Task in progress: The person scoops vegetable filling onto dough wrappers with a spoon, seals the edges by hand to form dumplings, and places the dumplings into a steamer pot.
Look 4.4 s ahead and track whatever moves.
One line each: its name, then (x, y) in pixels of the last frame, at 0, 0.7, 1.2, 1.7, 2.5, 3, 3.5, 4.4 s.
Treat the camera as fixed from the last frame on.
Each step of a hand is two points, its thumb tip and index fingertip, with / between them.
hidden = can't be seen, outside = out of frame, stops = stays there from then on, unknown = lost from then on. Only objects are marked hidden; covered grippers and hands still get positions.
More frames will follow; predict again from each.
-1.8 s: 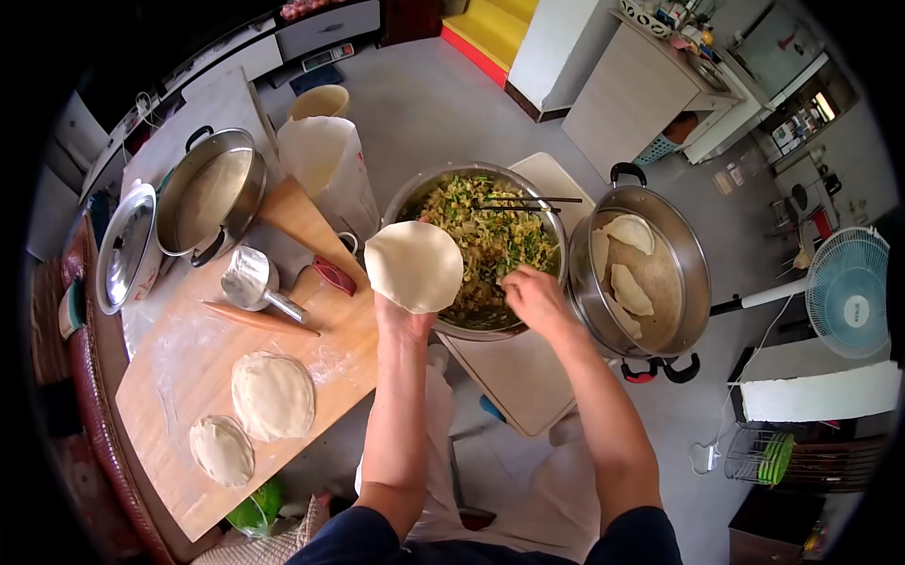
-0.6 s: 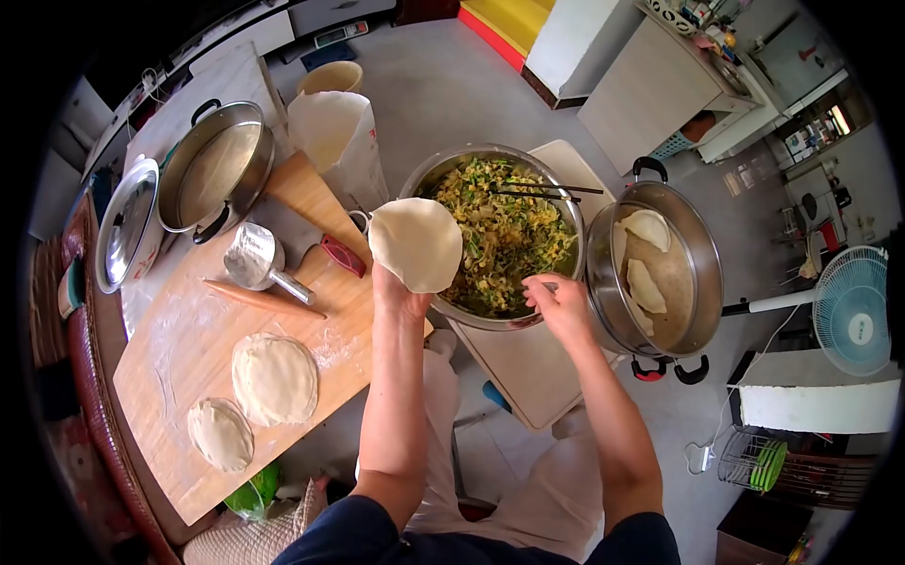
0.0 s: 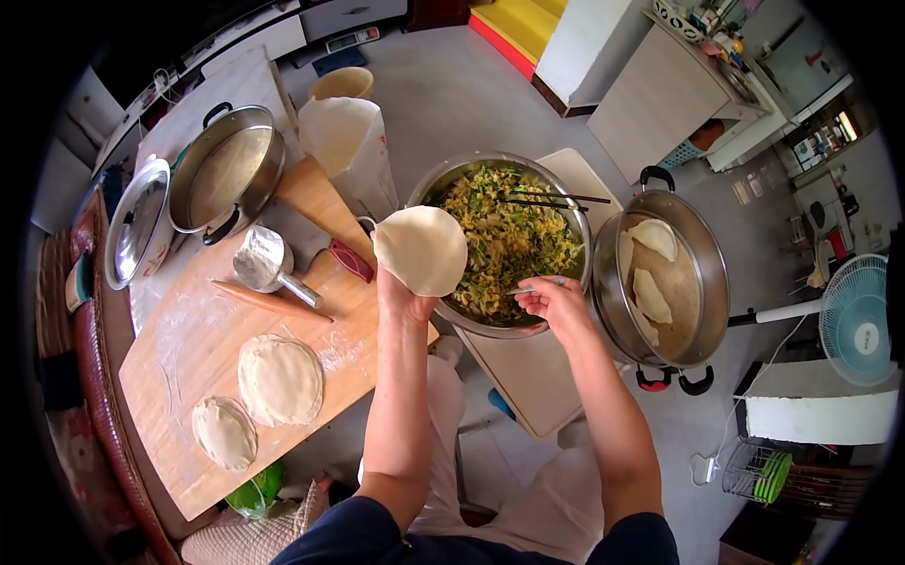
dumpling dough wrapper: (420, 250) (449, 251) (480, 253) (448, 247) (442, 244) (442, 244) (440, 244) (451, 246)
metal spoon: (520, 291) (551, 238) (509, 271) (566, 273) (508, 305) (545, 268) (557, 270) (568, 276)
left hand: (376, 231)/(411, 215) (400, 229)/(442, 211) (425, 230)/(475, 211) (395, 228)/(436, 203) (393, 223)/(431, 200) (394, 225)/(432, 201) (392, 225)/(432, 202) (400, 226)/(443, 200)
right hand: (533, 279)/(522, 284) (585, 234)/(569, 233) (523, 306)/(516, 286) (576, 272)/(573, 267) (513, 300)/(507, 301) (551, 272)/(552, 274) (563, 270)/(560, 266) (573, 271)/(572, 270)

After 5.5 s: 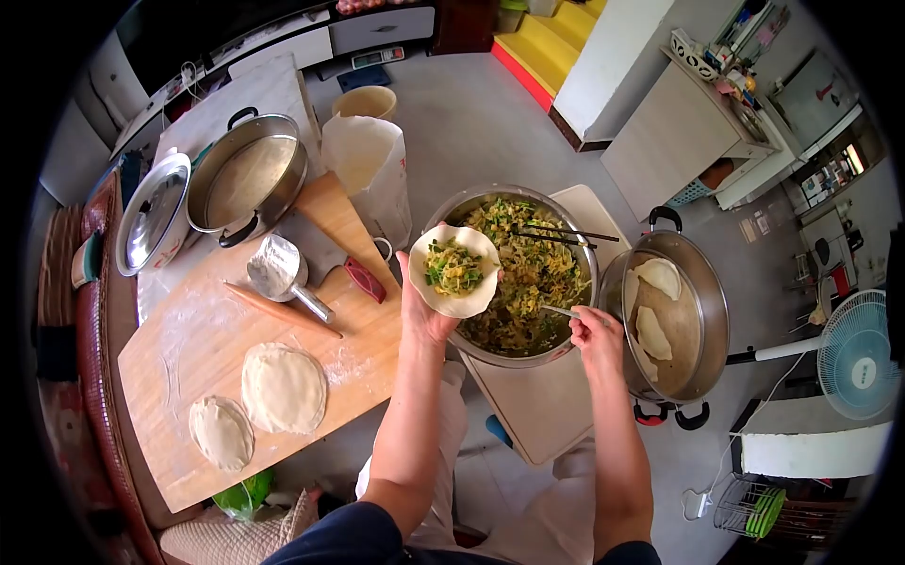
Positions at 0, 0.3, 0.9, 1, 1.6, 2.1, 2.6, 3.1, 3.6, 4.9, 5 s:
dumpling dough wrapper: (454, 270) (450, 270) (466, 275) (474, 277) (478, 279) (473, 276) (486, 277) (489, 275) (491, 277) (472, 269) (472, 269)
metal spoon: (552, 309) (556, 303) (554, 279) (534, 279) (540, 271) hidden hidden hidden hidden (484, 328) (482, 327)
left hand: (400, 251)/(447, 225) (396, 252)/(441, 226) (413, 254)/(458, 229) (423, 252)/(468, 229) (428, 251)/(475, 231) (422, 250)/(466, 230) (428, 256)/(477, 233) (431, 257)/(480, 234) (431, 261)/(486, 241) (407, 255)/(463, 231) (409, 254)/(464, 230)
right hand: (582, 308)/(576, 306) (587, 307)/(581, 306) (594, 296)/(583, 288) (570, 300)/(561, 291) (578, 285)/(567, 279) (546, 332)/(554, 311) (500, 336)/(495, 317) (506, 327)/(492, 312) (500, 323)/(498, 315) (500, 336)/(496, 329) (492, 332)/(495, 327)

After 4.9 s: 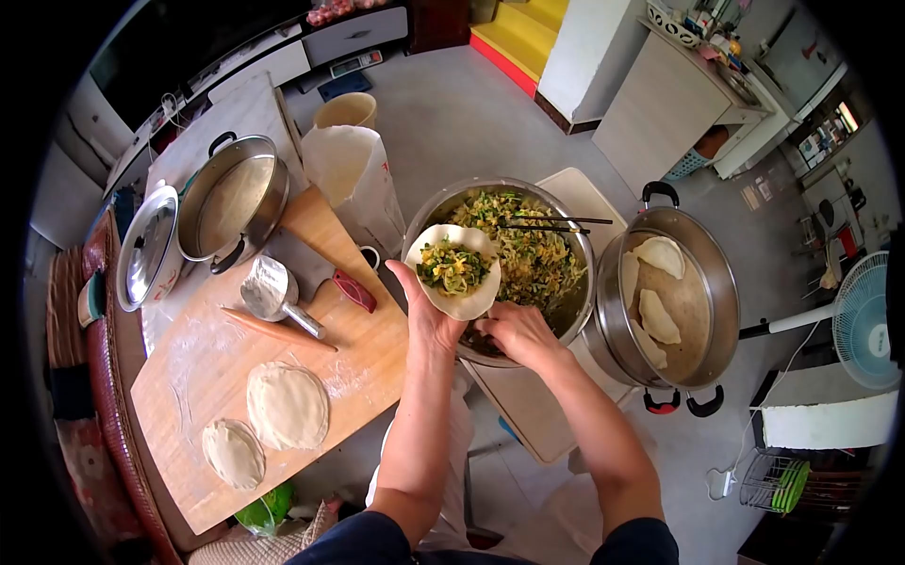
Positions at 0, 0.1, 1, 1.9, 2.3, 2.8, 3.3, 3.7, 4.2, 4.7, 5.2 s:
dumpling dough wrapper: (454, 270) (454, 270) (467, 274) (473, 275) (478, 274) (488, 260) (483, 269) (484, 269) (487, 270) (494, 271) (485, 269)
metal spoon: (478, 328) (476, 327) (541, 274) (492, 352) hidden hidden hidden hidden hidden hidden hidden
left hand: (384, 264)/(442, 232) (386, 263)/(443, 231) (403, 257)/(463, 231) (404, 259)/(461, 234) (408, 260)/(469, 232) (478, 293)/(499, 241) (498, 282)/(498, 247) (498, 278)/(500, 251) (499, 275)/(502, 251) (515, 290)/(512, 254) (514, 293)/(509, 251)
right hand: (495, 335)/(490, 328) (487, 331)/(489, 326) (590, 276)/(592, 269) (518, 335)/(524, 327) (499, 322)/(487, 314) (522, 265)/(529, 261) (515, 270)/(520, 262) (510, 273)/(514, 251) (513, 271)/(516, 254) (523, 266)/(525, 256) (507, 274)/(509, 257)

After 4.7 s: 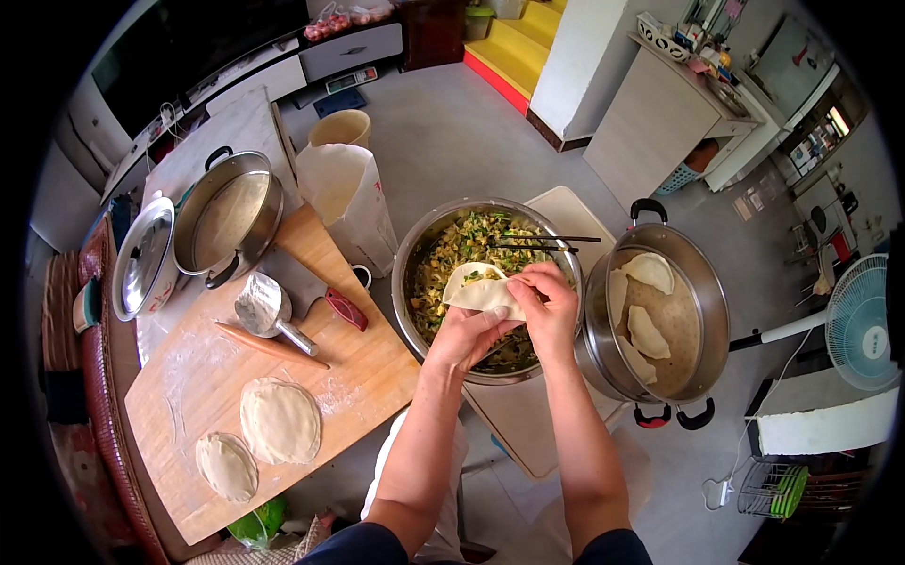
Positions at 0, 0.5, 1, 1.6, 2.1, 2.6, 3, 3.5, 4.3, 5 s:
right hand: (510, 286)/(513, 277) (494, 294)/(495, 278) (500, 296)/(505, 274) (514, 288)/(516, 280) (504, 295)/(507, 273) stops

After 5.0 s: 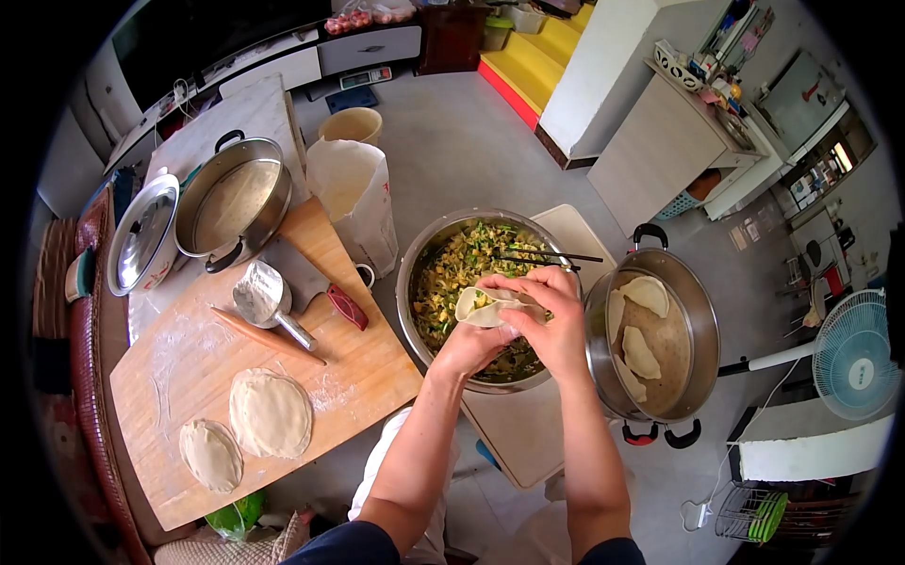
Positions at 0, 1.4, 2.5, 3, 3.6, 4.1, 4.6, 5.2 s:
left hand: (524, 329)/(512, 284) (503, 320)/(498, 272) (495, 313)/(484, 268) (492, 309)/(477, 268) (489, 306)/(475, 265) (489, 306)/(476, 266) (489, 308)/(479, 264) (498, 318)/(489, 268)
right hand: (508, 310)/(510, 286) (538, 320)/(547, 301) (551, 330)/(537, 313) (542, 321)/(540, 306) (537, 324)/(540, 317) (538, 323)/(535, 313) (538, 328)/(542, 321) (515, 313)/(532, 299)

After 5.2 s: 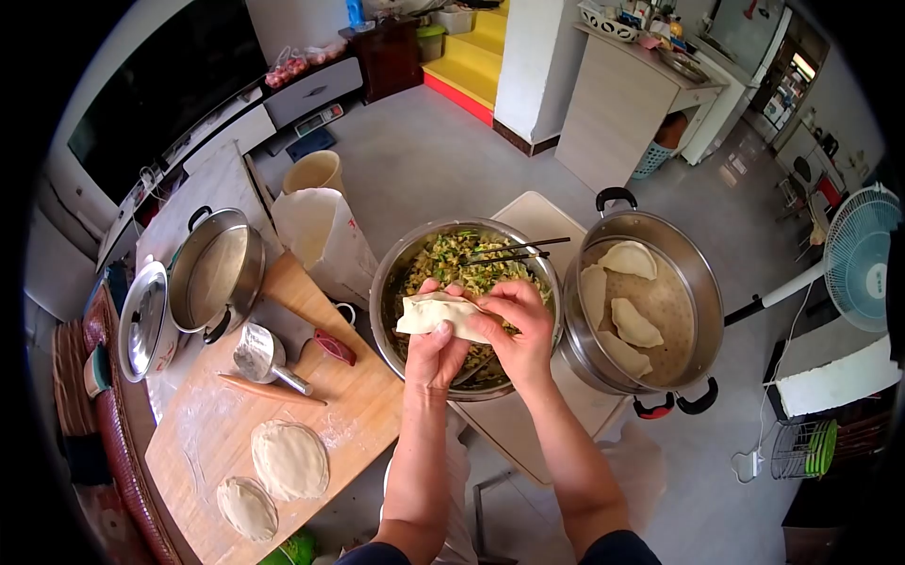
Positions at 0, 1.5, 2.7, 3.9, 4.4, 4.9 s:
left hand: (449, 330)/(434, 281) (456, 332)/(437, 282) (446, 329)/(429, 281) (450, 328)/(432, 278) (447, 325)/(430, 280) (424, 317)/(411, 281)
right hand: (469, 320)/(482, 302) (479, 314)/(483, 301) (487, 325)/(498, 314) (483, 310)/(493, 288) (497, 297)/(502, 281) (499, 325)/(501, 307)

